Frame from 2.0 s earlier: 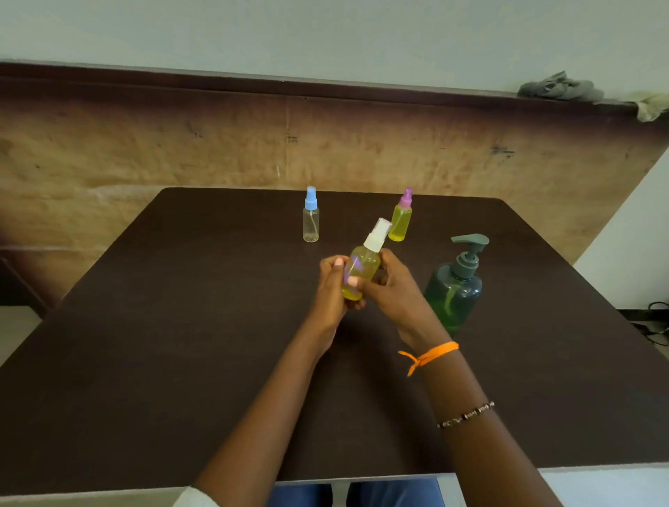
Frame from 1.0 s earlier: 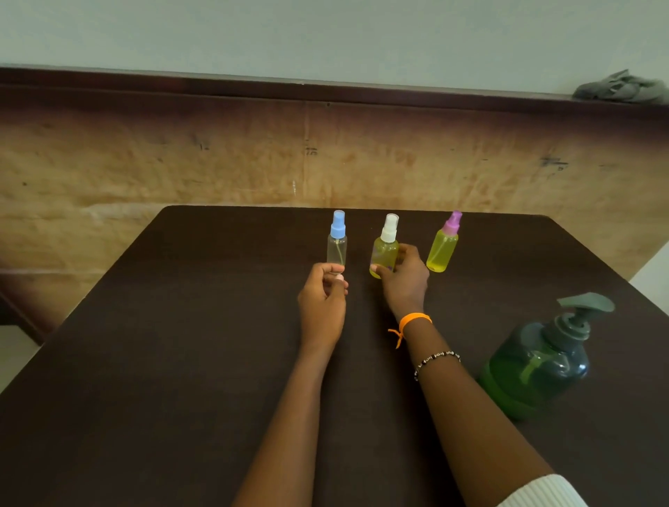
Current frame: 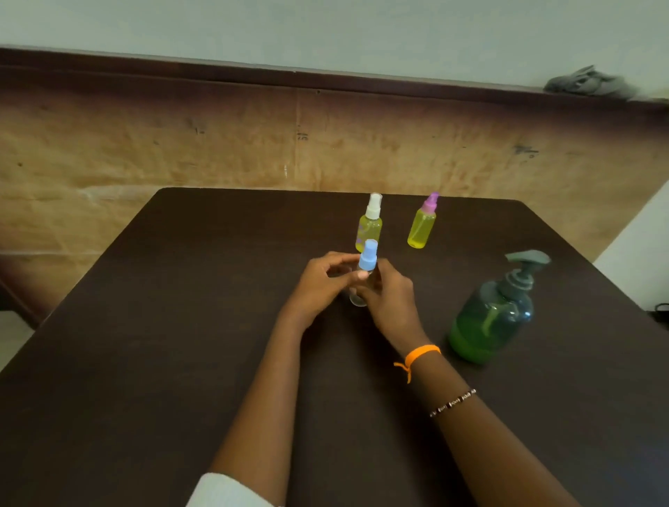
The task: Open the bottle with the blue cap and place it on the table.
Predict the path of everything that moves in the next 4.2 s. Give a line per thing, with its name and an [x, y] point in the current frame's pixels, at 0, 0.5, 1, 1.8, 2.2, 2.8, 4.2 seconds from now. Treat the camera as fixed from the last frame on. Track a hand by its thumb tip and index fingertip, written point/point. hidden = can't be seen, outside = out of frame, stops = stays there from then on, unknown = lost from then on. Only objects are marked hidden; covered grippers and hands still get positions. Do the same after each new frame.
small clear bottle: [360, 287] [394, 349] [394, 353] [393, 349] [394, 350] [398, 348] [444, 332]
blue spray cap with dip tube: [369, 255] [403, 314] [408, 315] [408, 313] [408, 315] [421, 298] [529, 353]
left hand: [368, 273]/[368, 253] [398, 334]/[402, 312] [396, 340]/[405, 317] [396, 339]/[404, 316] [400, 338]/[406, 314] [401, 335]/[412, 321] [454, 327]/[451, 307]
right hand: [357, 288]/[361, 266] [421, 337]/[415, 303] [393, 325]/[401, 307] [396, 321]/[424, 288] [400, 321]/[420, 290] [413, 314]/[406, 275] [539, 339]/[520, 335]

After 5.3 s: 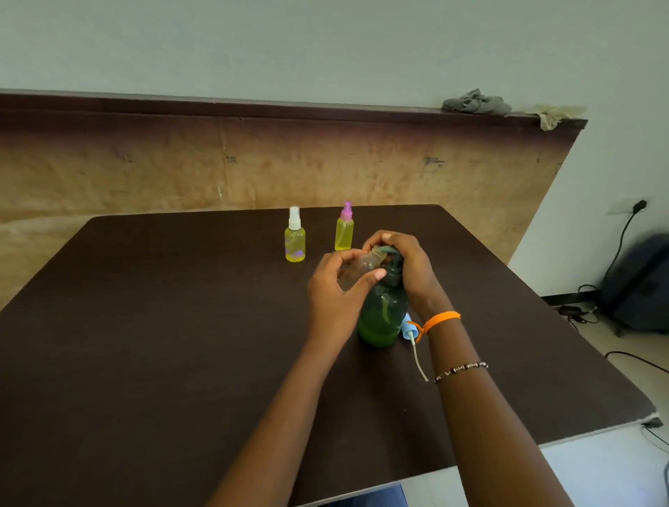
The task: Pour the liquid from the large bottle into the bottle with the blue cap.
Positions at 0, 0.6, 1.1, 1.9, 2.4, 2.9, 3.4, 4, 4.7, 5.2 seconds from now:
right hand: [382, 236]/[362, 256] [378, 229]/[365, 219] [370, 221]/[368, 241] [359, 214]/[362, 242] [362, 222]/[365, 247] [359, 225]/[364, 249] [361, 227]/[363, 249] [360, 223]/[362, 248] [366, 226]/[367, 243] [363, 225]/[363, 249]

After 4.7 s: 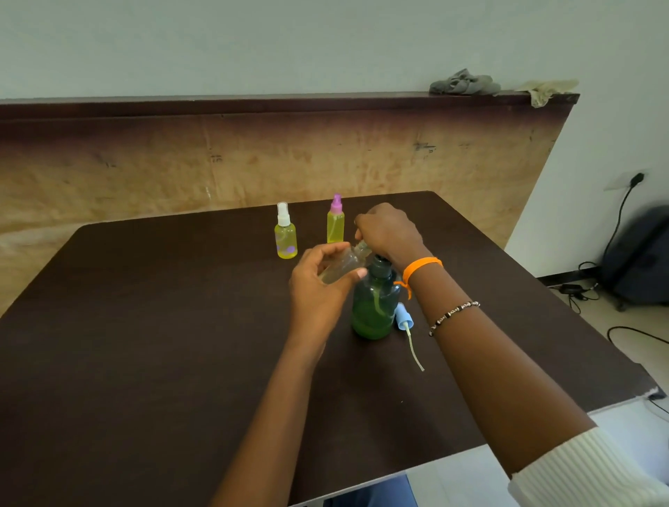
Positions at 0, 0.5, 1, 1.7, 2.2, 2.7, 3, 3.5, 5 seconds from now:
left hand: [364, 269]/[351, 242] [365, 270]/[352, 243] [366, 269]/[351, 241] [366, 266]/[351, 239] [363, 266]/[347, 239] [360, 268]/[348, 239] [362, 272]/[346, 238] [352, 278]/[350, 243] [350, 276]/[333, 253]

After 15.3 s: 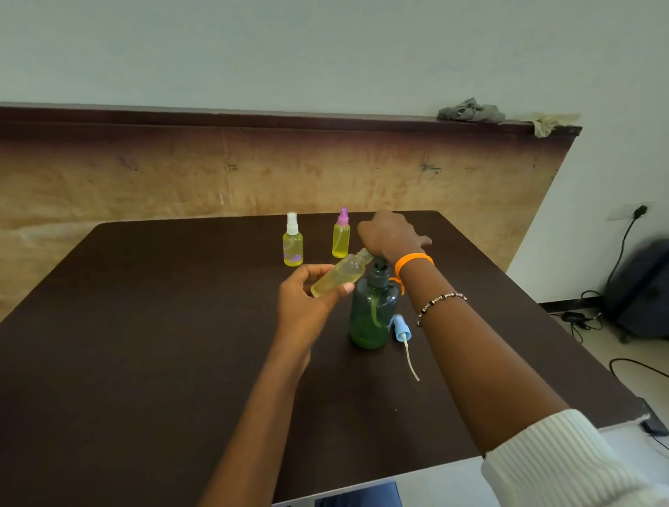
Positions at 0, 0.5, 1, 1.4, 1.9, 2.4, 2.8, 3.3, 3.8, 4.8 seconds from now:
right hand: [366, 217]/[374, 233] [365, 219]/[375, 235] [370, 223]/[374, 238] [365, 214]/[370, 236] [364, 214]/[372, 230] [361, 212]/[369, 232] [360, 216]/[367, 240] [364, 214]/[372, 236] [359, 218]/[366, 240] [352, 216]/[355, 243]

